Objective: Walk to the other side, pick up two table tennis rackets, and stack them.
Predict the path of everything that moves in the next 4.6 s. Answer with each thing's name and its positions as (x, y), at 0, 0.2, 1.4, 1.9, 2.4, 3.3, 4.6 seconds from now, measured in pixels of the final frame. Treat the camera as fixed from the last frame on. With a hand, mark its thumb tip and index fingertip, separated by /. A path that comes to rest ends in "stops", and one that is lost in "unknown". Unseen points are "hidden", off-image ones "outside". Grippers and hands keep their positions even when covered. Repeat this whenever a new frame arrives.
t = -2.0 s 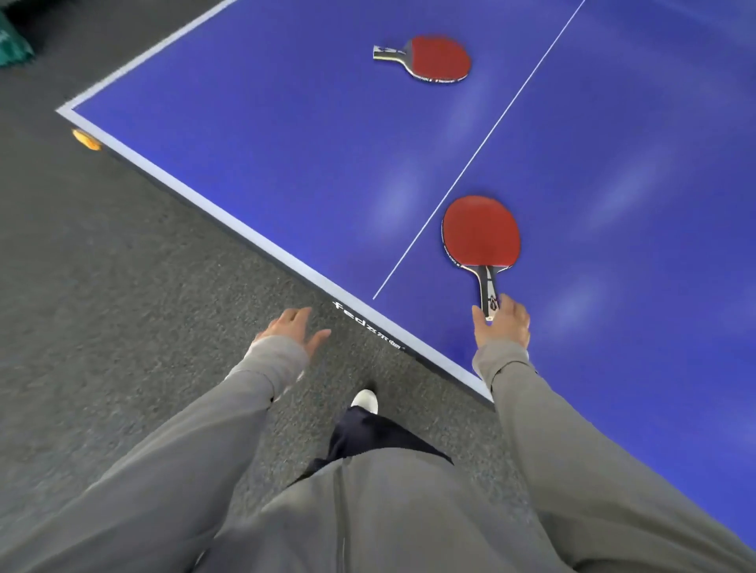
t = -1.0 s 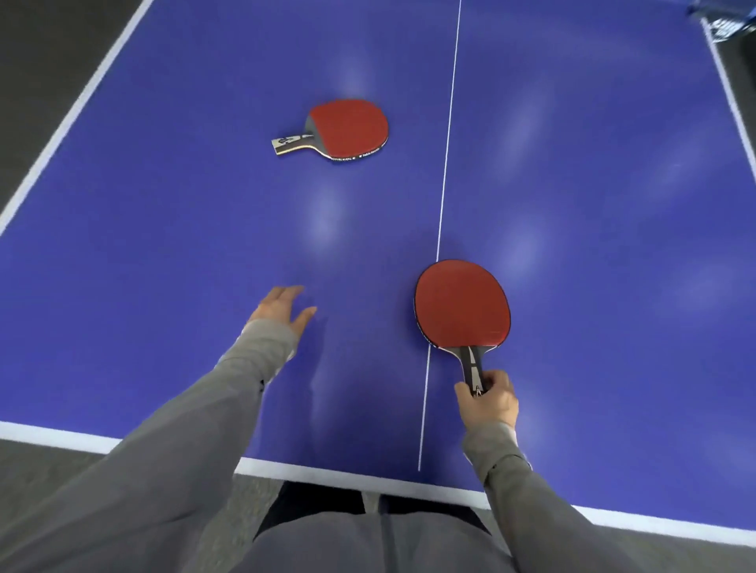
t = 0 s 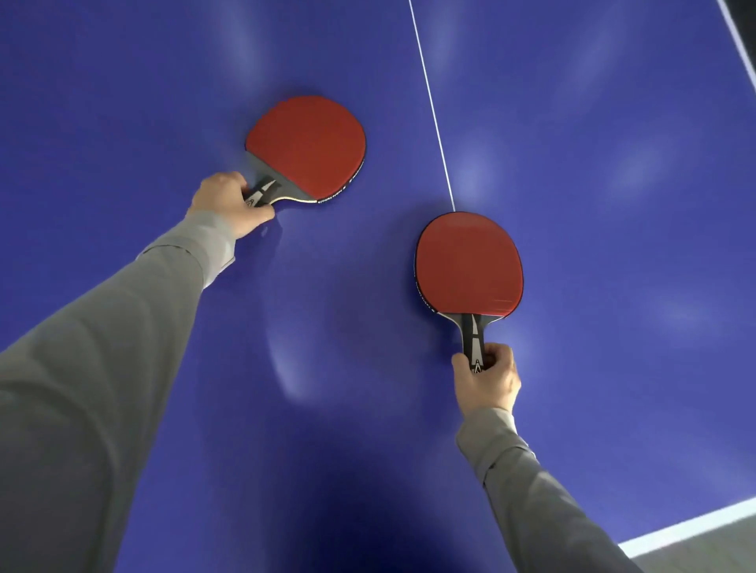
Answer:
red table tennis racket: (469, 274) (473, 278) (522, 420) (445, 432) (412, 436) (412, 439) (596, 509)
red table tennis racket: (302, 154) (315, 166) (403, 424) (378, 438) (402, 440) (403, 437) (561, 493)
left hand: (265, 208)/(249, 204) (297, 227)/(288, 227) (442, 494)/(413, 489) (435, 524)/(428, 491) (421, 491)/(431, 503) (442, 484)/(419, 476) (555, 568)/(544, 567)
right hand: (459, 357)/(475, 353) (465, 361)/(480, 357) (523, 495)/(539, 486) (451, 503)/(468, 492) (417, 514)/(439, 490) (440, 543)/(443, 501) outside

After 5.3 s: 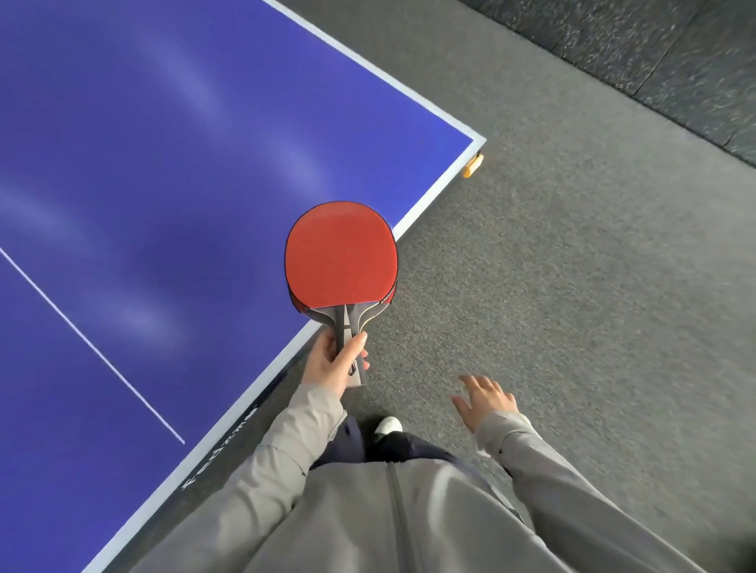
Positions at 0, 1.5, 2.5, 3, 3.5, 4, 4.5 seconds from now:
red table tennis racket: (341, 263) outside outside outside outside outside outside
red table tennis racket: (341, 276) (504, 5) outside outside outside outside outside
left hand: (361, 336)/(358, 339) (534, 36)/(530, 44) outside outside outside outside outside
right hand: (451, 393)/(460, 373) (591, 94)/(587, 93) outside outside outside outside outside

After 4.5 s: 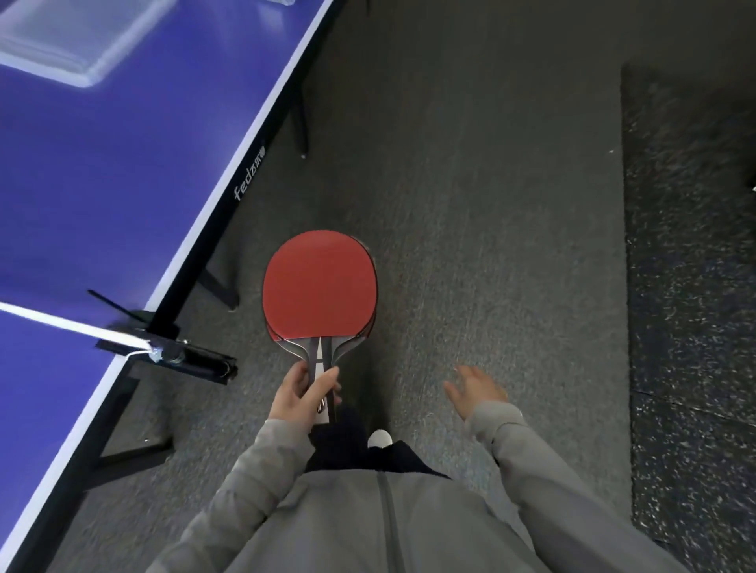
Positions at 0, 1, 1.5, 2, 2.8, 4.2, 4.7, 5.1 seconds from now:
red table tennis racket: (320, 294) (161, 183) (88, 213) (28, 227) (27, 242) (26, 242) (26, 242) hidden
red table tennis racket: (321, 304) (171, 192) (103, 220) (45, 233) (44, 248) (44, 251) (44, 251) hidden
left hand: (333, 370)/(331, 371) (215, 188)/(223, 207) (156, 207)/(168, 215) (87, 223)/(94, 229) (83, 239)/(91, 260) (135, 190)/(89, 190) (255, 59)/(218, 50) outside
right hand: (446, 380)/(457, 364) (371, 189)/(371, 183) (273, 136)/(264, 128) (185, 151)/(168, 134) (172, 172)/(146, 151) (197, 132)/(177, 115) (301, 49)/(291, 29) (346, 1)/outside

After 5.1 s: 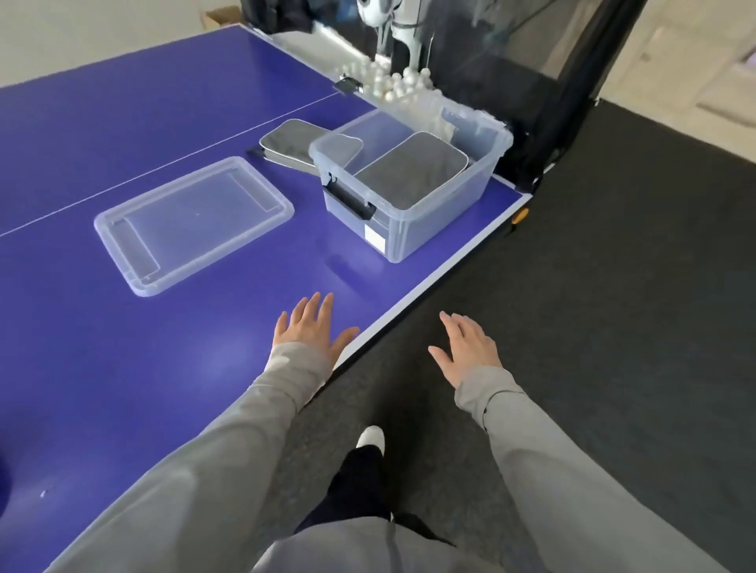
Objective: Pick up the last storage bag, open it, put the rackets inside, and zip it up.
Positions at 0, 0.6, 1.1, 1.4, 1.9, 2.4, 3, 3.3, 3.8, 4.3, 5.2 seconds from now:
gray zippered racket bag: (308, 145) (308, 145) (308, 145) (308, 145) (308, 145) (308, 145) (312, 148) (306, 119) (361, 66) (358, 121) (241, 347)
left hand: (353, 324)/(326, 288) (347, 232)/(319, 218) (334, 161)/(302, 156) (336, 132)/(302, 133) (329, 143)/(304, 154) (333, 150)/(302, 158) (331, 151)/(305, 162) (328, 147)/(303, 158) (322, 111)/(306, 120) (343, 117)/(323, 115) (231, 348)/(199, 335)
right hand: (433, 343)/(444, 309) (475, 229)/(483, 202) (438, 150)/(438, 125) (424, 121)/(417, 99) (391, 103)/(384, 87) (340, 127)/(347, 125) (327, 143)/(339, 130) (316, 106)/(324, 96) (385, 58)/(391, 51) (397, 117)/(394, 106) (212, 256)/(216, 258)

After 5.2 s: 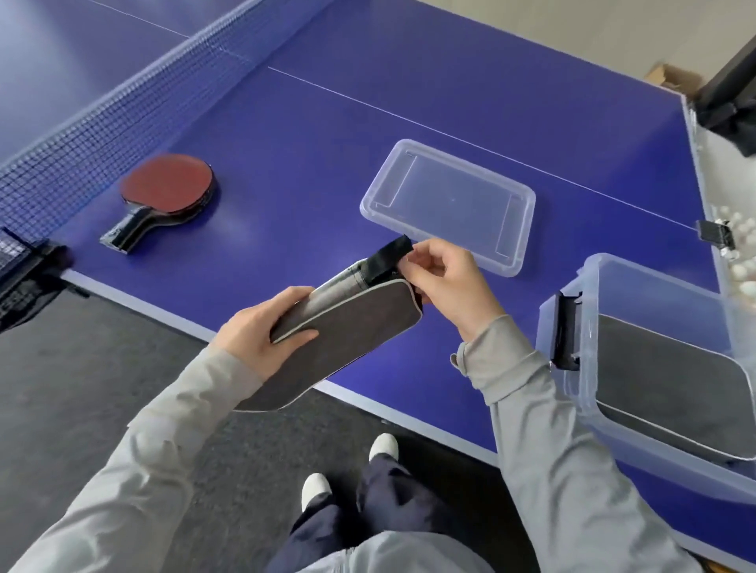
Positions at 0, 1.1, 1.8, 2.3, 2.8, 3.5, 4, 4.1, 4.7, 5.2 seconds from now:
gray zippered racket bag: (331, 334) (347, 208) (298, 184) (287, 183) (310, 203) (348, 229) (333, 239) (326, 245) (333, 275) (332, 274)
left hand: (319, 332)/(320, 296) (317, 185)/(319, 175) (272, 169)/(266, 174) (260, 183)/(247, 198) (279, 184)/(274, 192) (350, 232)/(338, 211) (320, 236)/(327, 208) (286, 222)/(294, 206) (281, 259)/(261, 226) (300, 287)/(293, 248)
right hand: (398, 258)/(398, 262) (424, 233)/(420, 226) (350, 248)/(348, 246) (299, 248)/(293, 240) (364, 242)/(356, 245) (380, 243)/(374, 234) (340, 255)/(342, 244) (364, 266)/(366, 259) (409, 316)/(432, 307) (356, 309)/(380, 287)

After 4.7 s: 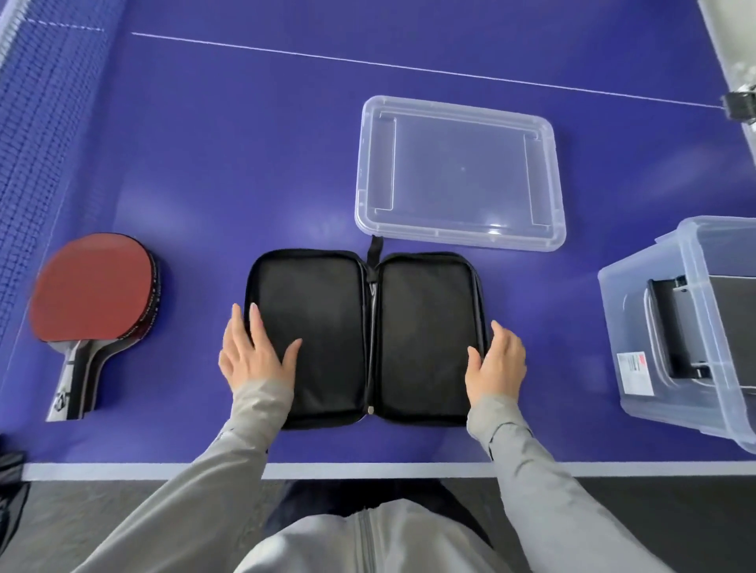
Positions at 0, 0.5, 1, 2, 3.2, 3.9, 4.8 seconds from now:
red table tennis racket: (90, 295) (90, 295) (90, 295) (93, 296) (397, 304) (427, 309) (432, 315)
red table tennis racket: (98, 304) (98, 304) (98, 304) (101, 302) (399, 313) (426, 318) (432, 324)
left hand: (296, 341)/(251, 307) (334, 367)/(303, 317) (296, 360)/(279, 323) (106, 371)/(79, 372) (396, 376)/(377, 378) (427, 375)/(403, 372) (268, 401)/(247, 401)
right hand: (471, 350)/(491, 328) (407, 364)/(424, 324) (405, 361)/(424, 321) (428, 368)/(447, 334) (480, 375)/(498, 342) (477, 384)/(490, 351) (502, 396)/(513, 358)

